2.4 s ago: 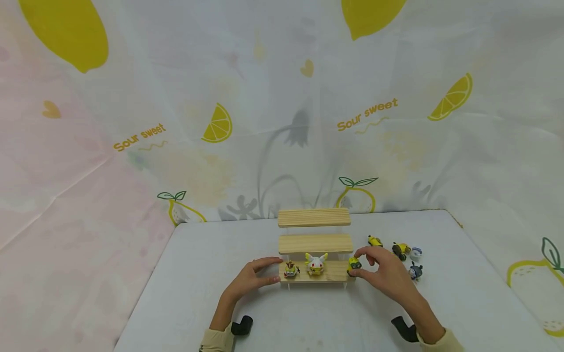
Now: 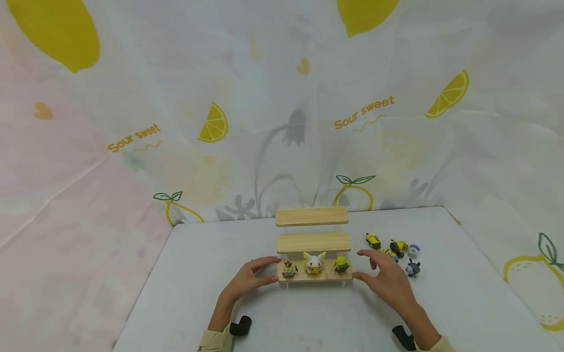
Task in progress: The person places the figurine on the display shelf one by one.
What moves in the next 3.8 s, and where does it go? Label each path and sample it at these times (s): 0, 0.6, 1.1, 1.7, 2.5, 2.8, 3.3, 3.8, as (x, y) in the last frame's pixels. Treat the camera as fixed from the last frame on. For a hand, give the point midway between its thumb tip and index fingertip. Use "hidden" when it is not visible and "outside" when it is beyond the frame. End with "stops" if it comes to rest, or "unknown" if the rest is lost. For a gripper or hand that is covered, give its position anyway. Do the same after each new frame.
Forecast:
yellow figurine with purple cape: (393, 284) (393, 284) (393, 284) (389, 283) (389, 270) (386, 263) (375, 249) (355, 236)
right hand: (351, 267) (372, 279) (379, 289) (382, 291) (379, 273) (378, 265) (370, 245) (350, 232)

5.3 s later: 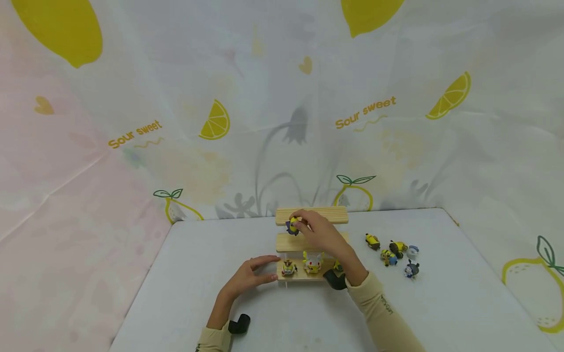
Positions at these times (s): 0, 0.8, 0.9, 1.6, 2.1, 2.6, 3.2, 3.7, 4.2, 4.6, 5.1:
yellow figurine with purple cape: (293, 226) (287, 235) stops
right hand: (287, 223) (279, 233) (278, 234) (278, 235) (279, 235) (290, 234) (315, 234) (337, 236) (354, 238) (365, 245) (377, 251)

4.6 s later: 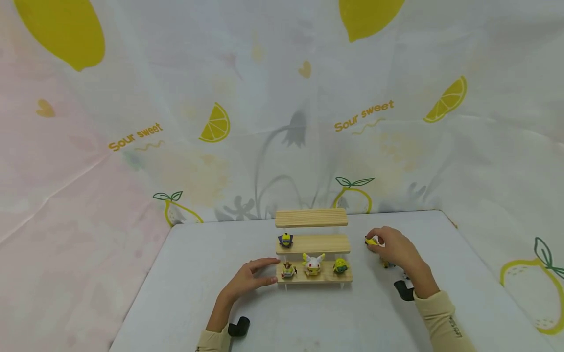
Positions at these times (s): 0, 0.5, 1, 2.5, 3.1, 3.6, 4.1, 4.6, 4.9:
yellow-green figurine with blue base: hidden hidden (386, 260) (367, 235) (344, 227) (323, 228) (311, 230) (308, 234) (306, 236)
right hand: (364, 246) (376, 253) (381, 257) (368, 239) (347, 228) (323, 229) (310, 231) (306, 233) (305, 235)

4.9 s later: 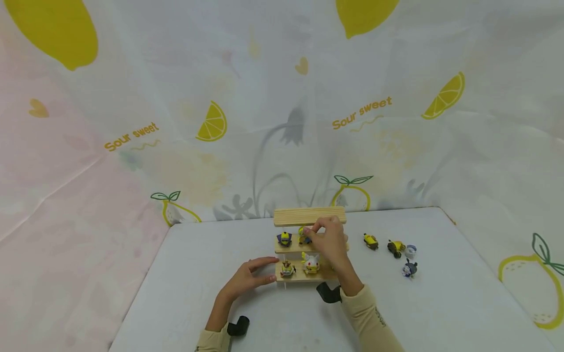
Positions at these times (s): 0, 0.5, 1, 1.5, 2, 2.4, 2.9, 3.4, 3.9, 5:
right hand: (304, 234) (306, 236) (309, 239) (310, 240) (314, 237) (315, 229) (313, 236) (310, 239) (311, 243) (317, 240)

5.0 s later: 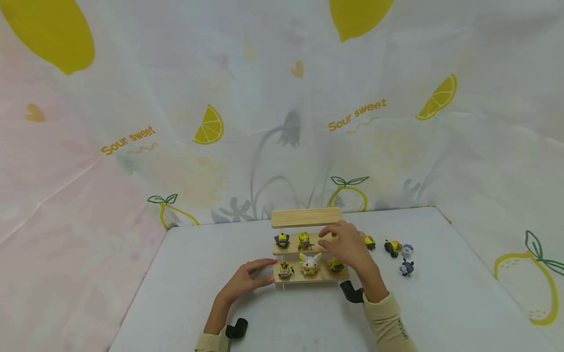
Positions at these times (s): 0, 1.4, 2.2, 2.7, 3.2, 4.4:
dark grey and white figurine: (406, 268) (406, 268) (406, 268) (408, 270) (405, 267) (378, 230)
right hand: (314, 241) (386, 250) (410, 261) (411, 263) (412, 261) (383, 225)

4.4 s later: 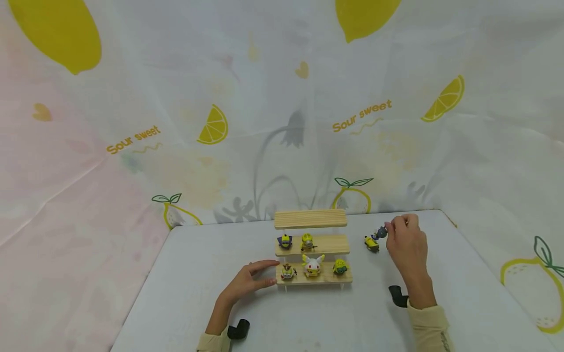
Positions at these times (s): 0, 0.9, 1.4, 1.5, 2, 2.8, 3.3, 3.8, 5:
dark grey and white figurine: (382, 233) (348, 227) (337, 233) stops
right hand: (387, 228) (348, 217) (334, 221) (333, 222) (328, 225) (329, 229) (340, 226) (356, 230) (365, 251)

